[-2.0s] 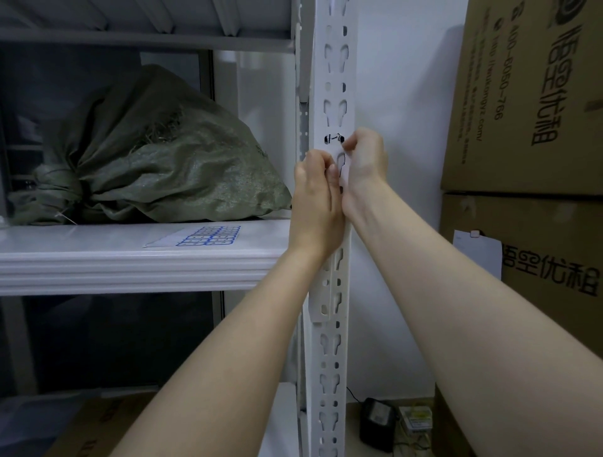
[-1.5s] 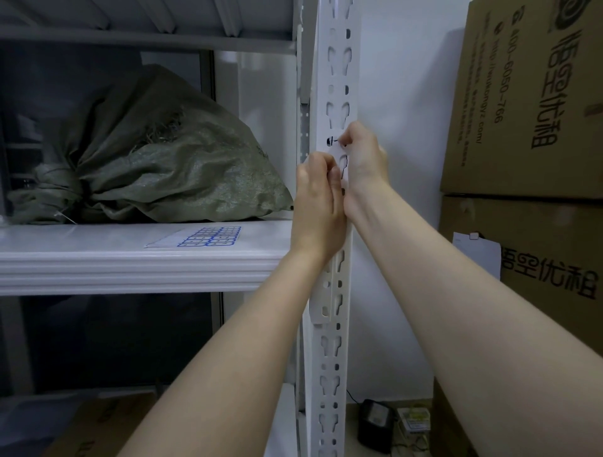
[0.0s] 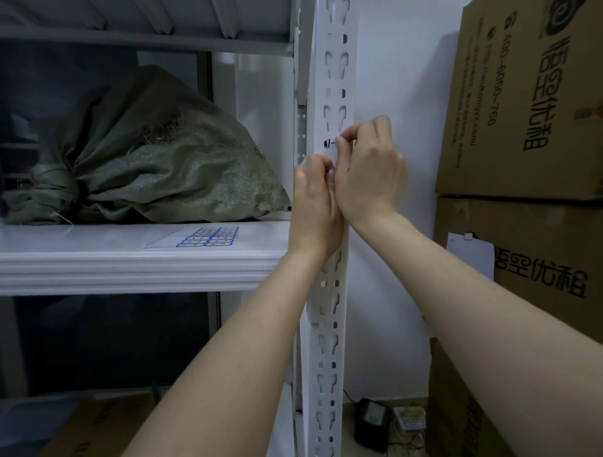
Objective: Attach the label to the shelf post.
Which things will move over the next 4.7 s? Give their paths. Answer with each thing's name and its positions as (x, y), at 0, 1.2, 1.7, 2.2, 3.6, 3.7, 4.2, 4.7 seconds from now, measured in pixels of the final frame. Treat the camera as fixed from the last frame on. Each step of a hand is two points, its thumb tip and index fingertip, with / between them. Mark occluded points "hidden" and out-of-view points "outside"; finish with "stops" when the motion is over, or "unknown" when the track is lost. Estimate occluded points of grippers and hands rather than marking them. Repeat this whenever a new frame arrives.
small clear label with black number: (332, 143) (337, 154) (338, 159) (329, 136) hidden hidden hidden hidden
left hand: (328, 169)/(333, 175) (331, 166)/(334, 178) (334, 159)/(334, 158) (329, 139)/(329, 139) (312, 158)/(312, 165) (311, 158)/(313, 162) (314, 165)/(318, 162) (319, 148)/(320, 151)
right hand: (341, 134)/(346, 141) (352, 149)/(354, 157) (349, 155)/(353, 163) (335, 131)/(337, 140) (346, 148)/(344, 145) (344, 145)/(342, 142) (350, 163)/(350, 164) (337, 157)/(336, 150)

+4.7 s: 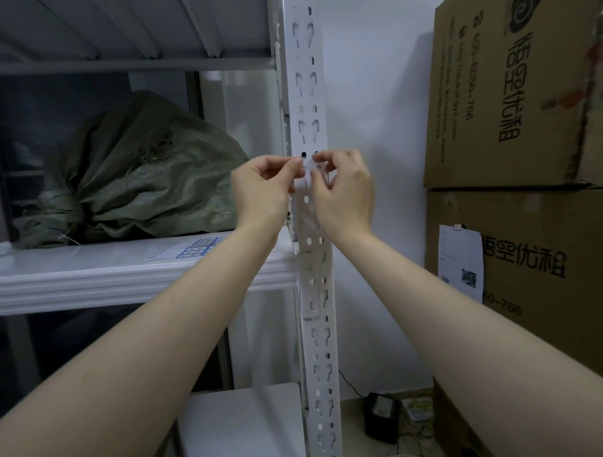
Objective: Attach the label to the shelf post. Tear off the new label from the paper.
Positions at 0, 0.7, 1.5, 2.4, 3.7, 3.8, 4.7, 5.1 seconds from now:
left hand: (296, 160)/(297, 162) (293, 169)/(290, 169) (287, 74)/(285, 76) (304, 43)/(307, 43) outside outside outside outside
right hand: (314, 166)/(313, 160) (316, 163)/(318, 150) (285, 75)/(336, 51) (281, 33)/(301, 36) outside outside outside outside

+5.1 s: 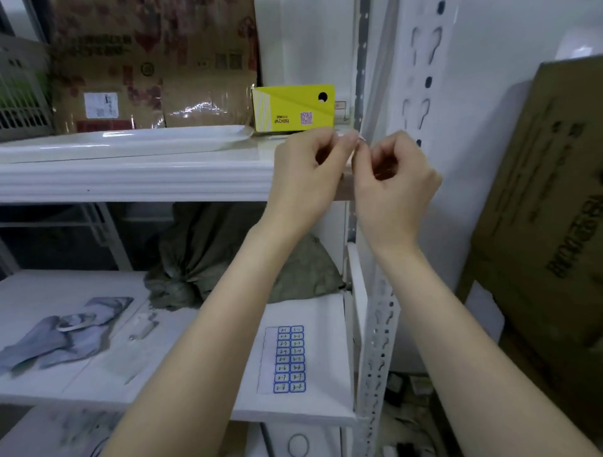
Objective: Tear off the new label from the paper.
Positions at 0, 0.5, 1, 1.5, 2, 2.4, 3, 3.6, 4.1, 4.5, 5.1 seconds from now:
sheet of blue-bordered labels: (284, 359) (284, 359) (284, 359) (287, 358) (287, 352) (308, 369) (292, 362) (305, 395) (307, 403) (297, 404) (295, 419)
blue-bordered label marked 2-1: (284, 330) (284, 330) (284, 330) (282, 330) (275, 327) (279, 329) (287, 332) (325, 356) (324, 357) hidden hidden
left hand: (351, 134)/(334, 169) (298, 290)/(292, 305) (272, 359)/(259, 366) (272, 378)/(266, 384) (284, 379)/(287, 375) (295, 375)/(303, 368) (278, 356)/(282, 349) (302, 366)/(313, 357) (301, 360)/(308, 358) (292, 358)/(298, 357) (292, 373)/(289, 374)
right hand: (366, 139)/(371, 167) (314, 299)/(321, 284) (306, 360)/(309, 368) (307, 366)/(308, 376) (307, 373)/(304, 376) (319, 365)/(330, 348) (311, 357)/(316, 336) (307, 350)/(308, 344) (312, 347)/(307, 346) (298, 349)/(296, 349) (299, 363)/(306, 384)

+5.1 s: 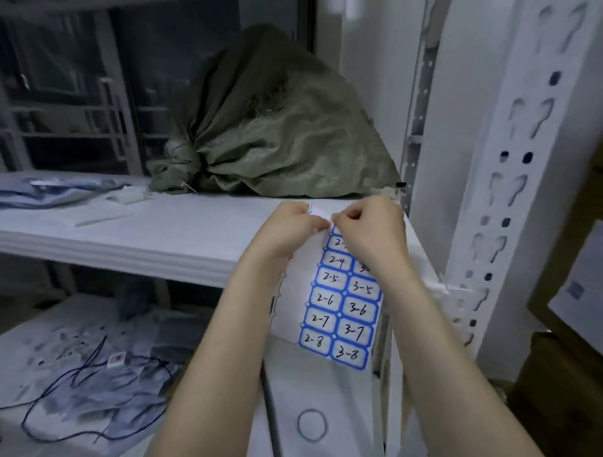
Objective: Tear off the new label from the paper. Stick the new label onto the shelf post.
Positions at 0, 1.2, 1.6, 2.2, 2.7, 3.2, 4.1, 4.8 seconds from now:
sheet of blue-bordered labels: (327, 292) (354, 309) (351, 263) (353, 294) stops
blue-bordered label marked 2-1: hidden (453, 245) (447, 240) (439, 263) (501, 277) (502, 238) (496, 222) (498, 220)
left hand: (327, 224)/(323, 226) (321, 241)/(324, 242) (301, 215)/(285, 201) (412, 236)/(413, 263) (478, 279)/(477, 275) (483, 229)/(482, 227) (480, 213)/(459, 209) (484, 209)/(466, 208)
right hand: (341, 213)/(352, 238) (502, 229)/(471, 241) (480, 240)/(456, 241) (441, 269)/(462, 251) (507, 278)/(533, 271) (522, 237)/(522, 232) (518, 216)/(525, 210) (520, 214)/(530, 211)

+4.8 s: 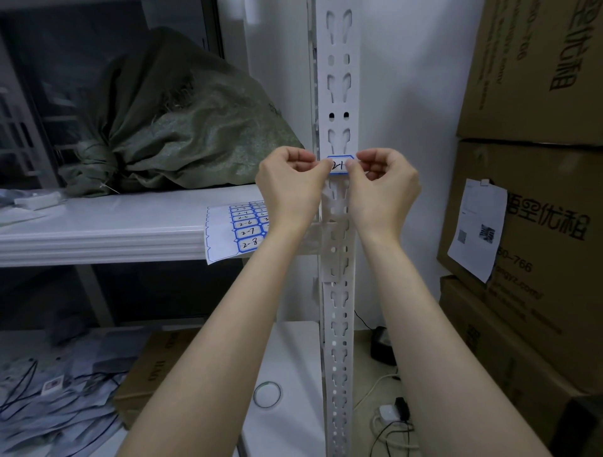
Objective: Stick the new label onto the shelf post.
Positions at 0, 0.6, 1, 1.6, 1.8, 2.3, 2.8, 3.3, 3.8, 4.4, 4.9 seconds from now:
blue-bordered label marked 2-1: (339, 165) (338, 164) (339, 165) (339, 165) (339, 165) (339, 165) (340, 178) (340, 211) stops
left hand: (329, 159)/(315, 158) (329, 158)/(314, 157) (329, 159)/(315, 158) (328, 159)/(315, 158) (329, 159)/(314, 158) (328, 158)/(315, 158) (330, 173)/(316, 171) (330, 205)/(316, 202) stops
right hand: (351, 158)/(356, 155) (350, 156)/(356, 154) (350, 157)/(356, 155) (350, 158)/(355, 156) (349, 158)/(355, 155) (350, 157)/(355, 155) (352, 173)/(356, 169) (350, 205)/(355, 201) stops

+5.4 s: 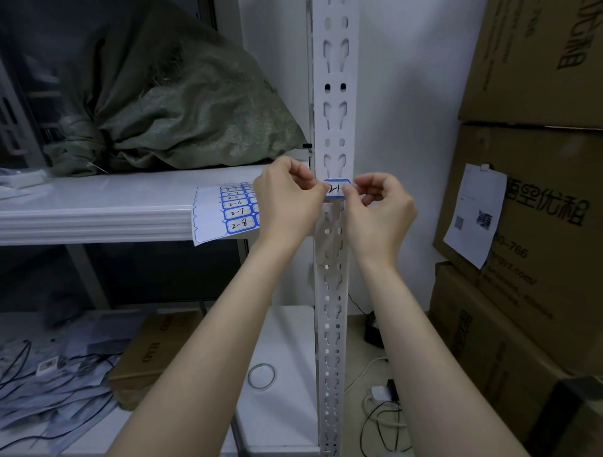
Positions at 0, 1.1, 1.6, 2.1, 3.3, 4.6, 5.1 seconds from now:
left hand: (323, 182)/(312, 178) (331, 179)/(324, 170) (335, 185)/(325, 174) (333, 190)/(321, 176) (334, 195)/(321, 179) (320, 185)/(317, 179) (327, 199)/(318, 179)
right hand: (347, 182)/(355, 179) (339, 180)/(343, 172) (337, 184)/(345, 175) (343, 182)/(335, 180) (341, 183)/(332, 185) (349, 185)/(331, 188) (353, 180)/(329, 183)

